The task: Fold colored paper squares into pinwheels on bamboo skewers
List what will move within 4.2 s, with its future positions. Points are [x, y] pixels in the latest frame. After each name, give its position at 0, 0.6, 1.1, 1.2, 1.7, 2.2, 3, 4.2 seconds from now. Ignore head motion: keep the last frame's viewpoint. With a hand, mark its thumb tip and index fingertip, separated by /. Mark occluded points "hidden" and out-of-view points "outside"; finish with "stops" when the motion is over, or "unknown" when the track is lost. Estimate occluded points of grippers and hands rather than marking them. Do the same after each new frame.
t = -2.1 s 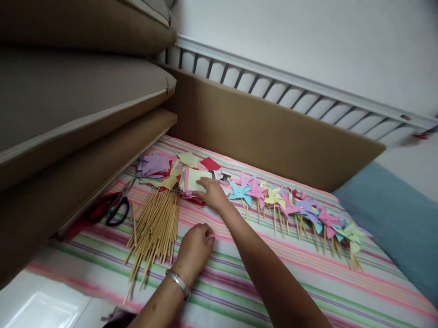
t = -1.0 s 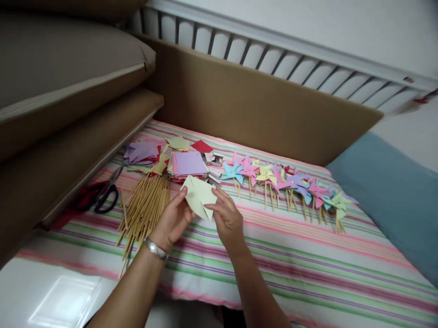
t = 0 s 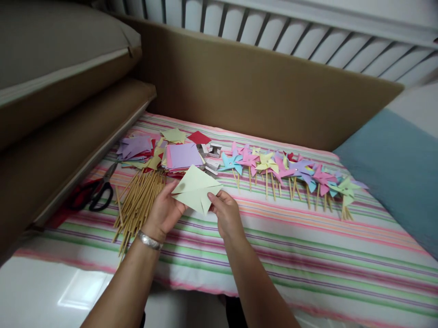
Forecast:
light green pinwheel paper: [197, 190] [200, 189] [199, 204] [196, 200] [182, 188] [183, 188] [196, 192] [198, 197]
left hand: [179, 181]/[185, 179] [172, 178]/[187, 181] [200, 201]/[202, 196] [197, 198]/[198, 192] [182, 186]/[180, 182] [182, 187]/[180, 184] [198, 193]/[195, 190] [200, 197]/[196, 189]
right hand: [209, 192]/[208, 192] [212, 191]/[213, 192] [208, 197]/[207, 195] [212, 193]/[211, 186] [190, 210]/[180, 205] [190, 211]/[180, 206] [198, 198]/[198, 201] [210, 194]/[213, 184]

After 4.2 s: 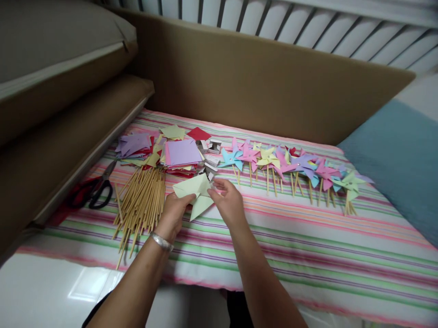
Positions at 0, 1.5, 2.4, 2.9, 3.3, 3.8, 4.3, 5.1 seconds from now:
light green pinwheel paper: [197, 194] [188, 191] [188, 189] [196, 190] [196, 190] [199, 196] [208, 216] [208, 194]
left hand: [199, 194]/[195, 185] [190, 190]/[189, 188] [189, 192]/[189, 187] [199, 195]/[198, 191] [199, 196]/[199, 191] [198, 198]/[199, 195] [206, 218]/[209, 219] [207, 196]/[208, 191]
right hand: [209, 190]/[212, 180] [206, 192]/[203, 183] [197, 201]/[194, 201] [198, 196]/[200, 197] [199, 196]/[200, 197] [206, 194]/[210, 182] [209, 216]/[203, 190] [211, 191]/[215, 179]

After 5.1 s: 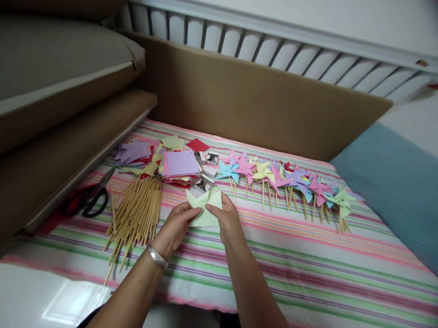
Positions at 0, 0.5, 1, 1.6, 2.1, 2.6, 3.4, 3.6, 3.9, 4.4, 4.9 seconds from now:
light green pinwheel paper: [205, 206] [191, 204] [179, 199] [190, 205] [191, 207] [190, 206] [199, 217] [202, 215] [202, 208] [192, 207] [177, 202]
left hand: [203, 209]/[204, 203] [191, 202]/[190, 199] [179, 198]/[180, 196] [192, 208]/[193, 204] [194, 210]/[194, 205] [193, 209]/[193, 206] [200, 226]/[198, 222] [200, 217]/[198, 211] [200, 208]/[202, 204] [192, 205]/[192, 201] [179, 200]/[179, 197]
right hand: [208, 204]/[212, 191] [201, 203]/[207, 190] [195, 214]/[188, 213] [195, 211]/[195, 212] [196, 210]/[196, 212] [195, 211]/[195, 213] [202, 221]/[197, 198] [203, 217]/[202, 194] [205, 205]/[210, 190] [196, 206]/[203, 192] [195, 219]/[187, 216]

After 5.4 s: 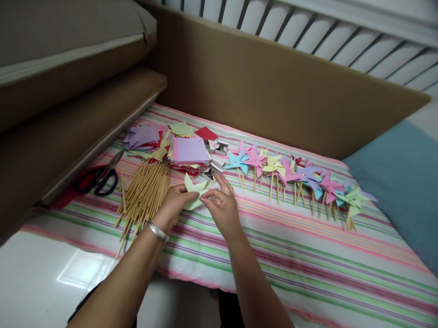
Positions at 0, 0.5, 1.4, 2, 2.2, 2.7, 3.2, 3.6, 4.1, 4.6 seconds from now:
light green pinwheel paper: [196, 192] [198, 193] [199, 195] [202, 191] [201, 191] [190, 181] [174, 174] [173, 178] [178, 178] [187, 179]
left hand: [202, 193]/[201, 187] [204, 196]/[204, 191] [203, 197]/[204, 194] [202, 192]/[202, 188] [201, 191]/[202, 186] [191, 183]/[189, 180] [176, 176]/[175, 172] [174, 179]/[178, 172] [178, 179]/[180, 173] [187, 181]/[188, 176]
right hand: [204, 198]/[203, 199] [204, 196]/[203, 197] [205, 196]/[205, 197] [216, 187]/[221, 176] [211, 191]/[216, 178] [216, 188]/[220, 178] [209, 173]/[207, 174] [204, 170]/[207, 171] [205, 169]/[207, 168] [214, 202]/[212, 206]

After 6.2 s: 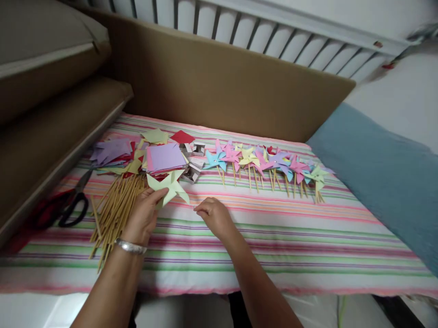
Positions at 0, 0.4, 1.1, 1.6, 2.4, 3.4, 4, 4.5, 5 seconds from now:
light green pinwheel paper: [170, 188] [172, 187] [172, 187] [166, 188] [176, 191] [187, 191] [190, 193] [190, 196] [192, 198]
small metal pin: [195, 210] [194, 206] [195, 203] [195, 199] [191, 192] [192, 199] [194, 198] stops
left hand: [172, 189]/[169, 186] [175, 188]/[172, 185] [174, 189]/[171, 186] [167, 188]/[166, 185] [177, 191]/[175, 187] [192, 195]/[193, 189] [195, 197]/[195, 191] [195, 194]/[192, 190] [196, 199]/[194, 192]
right hand: [199, 210]/[194, 211] [196, 206]/[192, 208] [198, 203]/[192, 203] [200, 199]/[195, 199] [195, 193]/[194, 193] [195, 200]/[193, 199] [194, 199]/[196, 199] stops

